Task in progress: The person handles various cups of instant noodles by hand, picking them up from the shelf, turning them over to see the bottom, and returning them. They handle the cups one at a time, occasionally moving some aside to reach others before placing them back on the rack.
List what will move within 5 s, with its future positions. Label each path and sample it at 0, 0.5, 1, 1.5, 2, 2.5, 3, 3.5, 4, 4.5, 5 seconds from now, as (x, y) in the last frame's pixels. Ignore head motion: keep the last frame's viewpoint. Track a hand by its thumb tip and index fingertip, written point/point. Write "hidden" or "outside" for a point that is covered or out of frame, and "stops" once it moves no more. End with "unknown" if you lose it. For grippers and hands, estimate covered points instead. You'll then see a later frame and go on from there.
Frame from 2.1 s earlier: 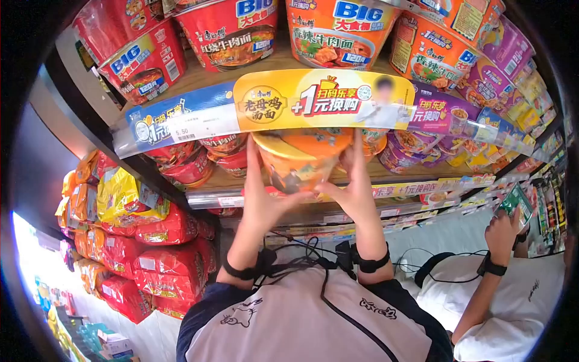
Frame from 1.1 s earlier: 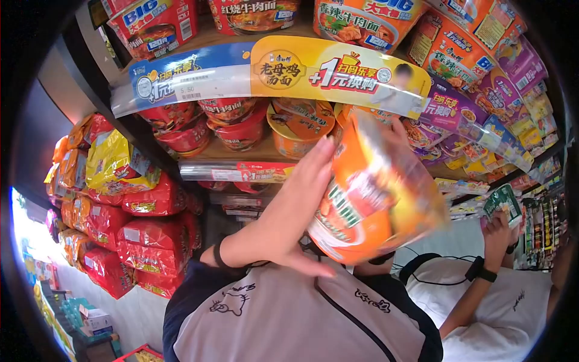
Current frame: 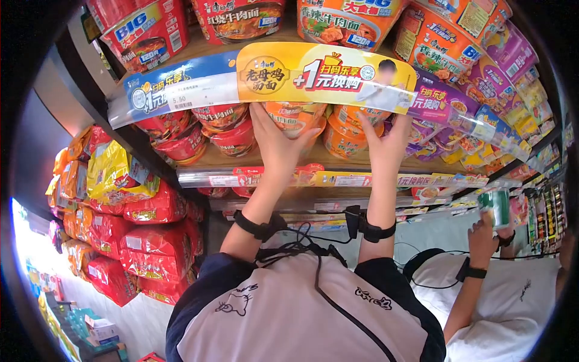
orange instant noodle cup: (293, 118) (292, 116) (292, 116) (292, 116) (292, 116) (292, 116) (292, 116) (291, 117) (292, 118) (287, 125) (314, 180)
orange instant noodle cup: (360, 120) (375, 141) (330, 179) (328, 179) (364, 190) (379, 135) (357, 115) stops
left hand: (314, 129)/(254, 99) (293, 144)/(248, 118) (323, 206)/(276, 134) (317, 199)/(267, 136) (332, 222)/(345, 226) (304, 131)/(263, 92) (309, 127)/(264, 91) (309, 129)/(264, 95) (309, 128)/(264, 96) (302, 147)/(254, 103) (244, 241)/(268, 153)
right hand: (368, 114)/(395, 100) (386, 169)/(417, 135) (380, 177)/(355, 180) (369, 196)/(352, 186) (400, 208)/(392, 177) (371, 159)/(405, 128) (347, 118)/(383, 95) (341, 126)/(388, 103) (343, 140)/(398, 119) (361, 155)/(384, 135) (345, 204)/(352, 164)

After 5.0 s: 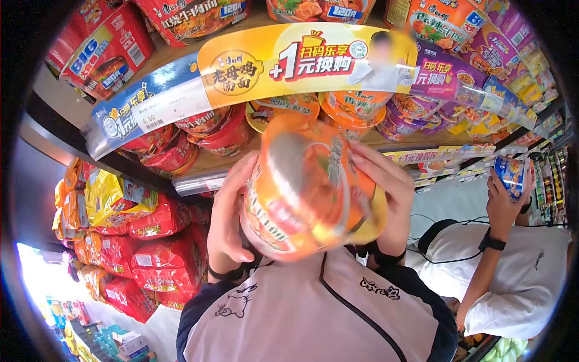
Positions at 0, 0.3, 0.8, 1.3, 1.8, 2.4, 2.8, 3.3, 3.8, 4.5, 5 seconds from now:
orange instant noodle cup: (309, 188) (347, 188) (343, 179) (354, 198) (332, 202) (293, 126) (281, 111) stops
orange instant noodle cup: (356, 106) (356, 106) (356, 106) (356, 106) (356, 106) (356, 106) (356, 106) (356, 106) (361, 104) (399, 141) (383, 184)
left hand: (243, 264)/(255, 158) (277, 274)/(274, 167) (288, 257)/(264, 152) (305, 269)/(313, 212) (318, 257)/(299, 187) (282, 190)/(245, 138) (291, 161)/(247, 117) (293, 157)/(246, 118) (291, 172)/(280, 177) (305, 147)/(305, 137) (339, 188)/(332, 151)
right hand: (349, 205)/(353, 159) (416, 213)/(394, 178) (528, 209)/(503, 181) (535, 192)/(508, 166) (400, 197)/(354, 160) (294, 159)/(323, 100) (291, 116)/(318, 76) (300, 120)/(324, 87) (357, 104)/(398, 79) (397, 187)/(446, 138) (425, 202)/(413, 136)

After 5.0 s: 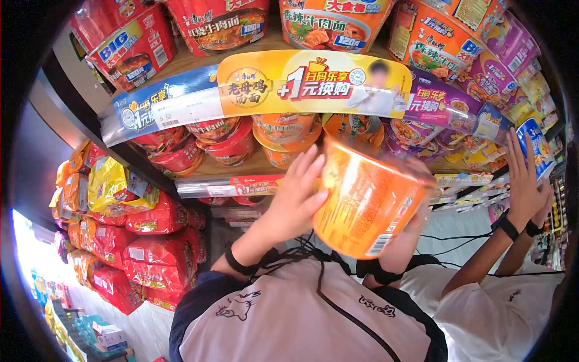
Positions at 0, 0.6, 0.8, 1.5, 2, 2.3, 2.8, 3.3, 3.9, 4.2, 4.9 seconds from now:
orange instant noodle cup: (371, 199) (330, 224) (337, 218) (383, 165) (363, 124) stops
purple instant noodle cup: (414, 132) (414, 132) (414, 132) (414, 132) (414, 132) (414, 132) (414, 132) (425, 132) (372, 195) (346, 209) (377, 213)
left hand: (332, 203)/(328, 167) (307, 227)/(299, 176) (323, 248)/(237, 186) (319, 204)/(327, 175) (311, 210)/(307, 176) (320, 203)/(319, 169) (322, 209)/(320, 174) (326, 216)/(320, 213) (327, 214)/(331, 193) (334, 235)/(309, 200) (326, 211)/(348, 198)
right hand: (412, 220)/(407, 160) (386, 215)/(376, 206) (381, 220)/(380, 201) (383, 198)/(412, 162) (356, 134)/(392, 106) (352, 133)/(390, 109) (367, 143)/(403, 123) (422, 137)/(455, 126) (407, 200)/(403, 172) (367, 199)/(358, 183) (386, 207)/(389, 172)

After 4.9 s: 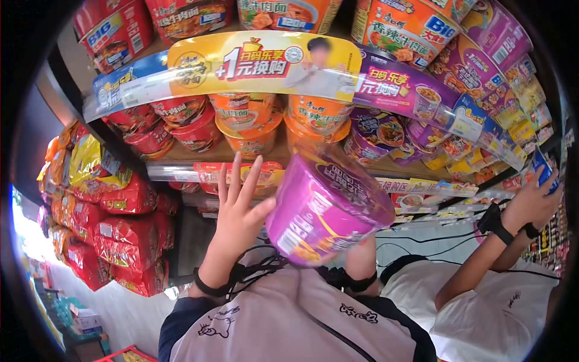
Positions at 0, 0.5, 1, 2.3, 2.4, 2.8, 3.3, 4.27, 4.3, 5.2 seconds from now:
orange instant noodle cup: (244, 110) (244, 110) (244, 110) (244, 110) (244, 110) (244, 110) (244, 110) (244, 108) (244, 108) (290, 195)
orange instant noodle cup: (318, 113) (318, 113) (318, 113) (290, 202) (291, 207) (290, 224) (322, 173) (321, 112) (321, 112) (315, 114)
purple instant noodle cup: (327, 208) (411, 154) (381, 123) (378, 134) stops
left hand: (270, 200)/(287, 186) (268, 185)/(261, 163) (266, 187)/(261, 164) (280, 232)/(231, 160) (284, 261)/(223, 169) (275, 244)/(219, 178) (271, 194)/(268, 157) (259, 123)/(203, 89) (262, 121)/(204, 86) (222, 299)/(174, 185)
right hand: (337, 202)/(346, 165) (388, 183)/(430, 172) (378, 123)/(419, 116) (326, 220)/(314, 201) (326, 236)/(317, 215) (328, 235)/(325, 197) (337, 217)/(352, 164) (312, 124)/(358, 95) (312, 123)/(358, 95) (311, 228)/(319, 169)

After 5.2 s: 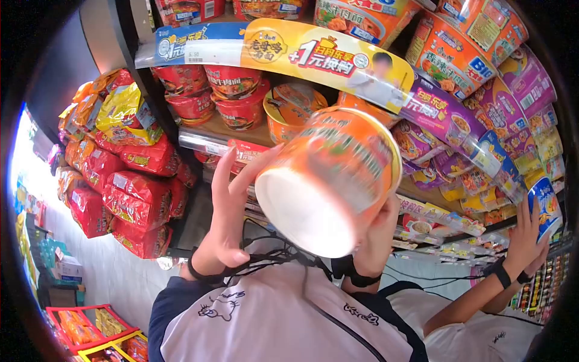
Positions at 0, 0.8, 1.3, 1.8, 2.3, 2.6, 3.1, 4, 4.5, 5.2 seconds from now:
orange instant noodle cup: (330, 181) (313, 158) (288, 110) (295, 97) stops
orange instant noodle cup: (369, 108) (369, 108) (369, 108) (369, 108) (369, 108) (369, 108) (367, 140) (348, 208) (374, 149) (365, 119)
left hand: (249, 260)/(227, 141) (307, 216)/(261, 135) (297, 135)/(244, 86) (310, 112)/(262, 76) (308, 114)/(259, 78) (308, 114)/(263, 75) (289, 140)/(264, 98) (320, 212)/(291, 217) (299, 168)/(307, 132) (312, 114)/(267, 63)
right hand: (338, 218)/(355, 168) (326, 208)/(371, 139) (322, 159)/(315, 164) (322, 159)/(314, 165) (321, 160)/(315, 165) (360, 153)/(382, 139) (370, 168)/(410, 134) (370, 229)/(376, 189) (363, 190)/(395, 156) (353, 132)/(397, 115)

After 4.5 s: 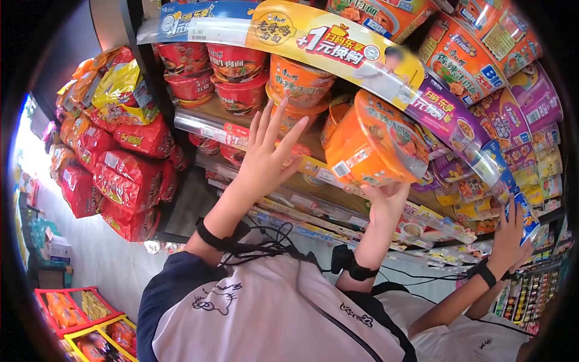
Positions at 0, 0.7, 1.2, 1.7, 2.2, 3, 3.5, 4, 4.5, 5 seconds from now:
orange instant noodle cup: (300, 81) (301, 83) (283, 122) (370, 172) (360, 164) (277, 112) (299, 86) stops
orange instant noodle cup: (375, 145) (368, 114) stops
left hand: (296, 157)/(308, 120) (314, 103)/(273, 48) (276, 171)/(238, 98) (291, 283)/(279, 176) (287, 264)/(260, 132) (273, 162)/(250, 112) (306, 96)/(277, 57) (286, 102)/(263, 70) (273, 110)/(269, 88) (246, 71)/(200, 45)
right hand: (361, 186)/(396, 155) (355, 126)/(401, 113) (358, 147)/(404, 127) (360, 224)/(380, 169) (354, 216)/(377, 170) (321, 150)/(329, 132) (318, 144)/(313, 145) stops

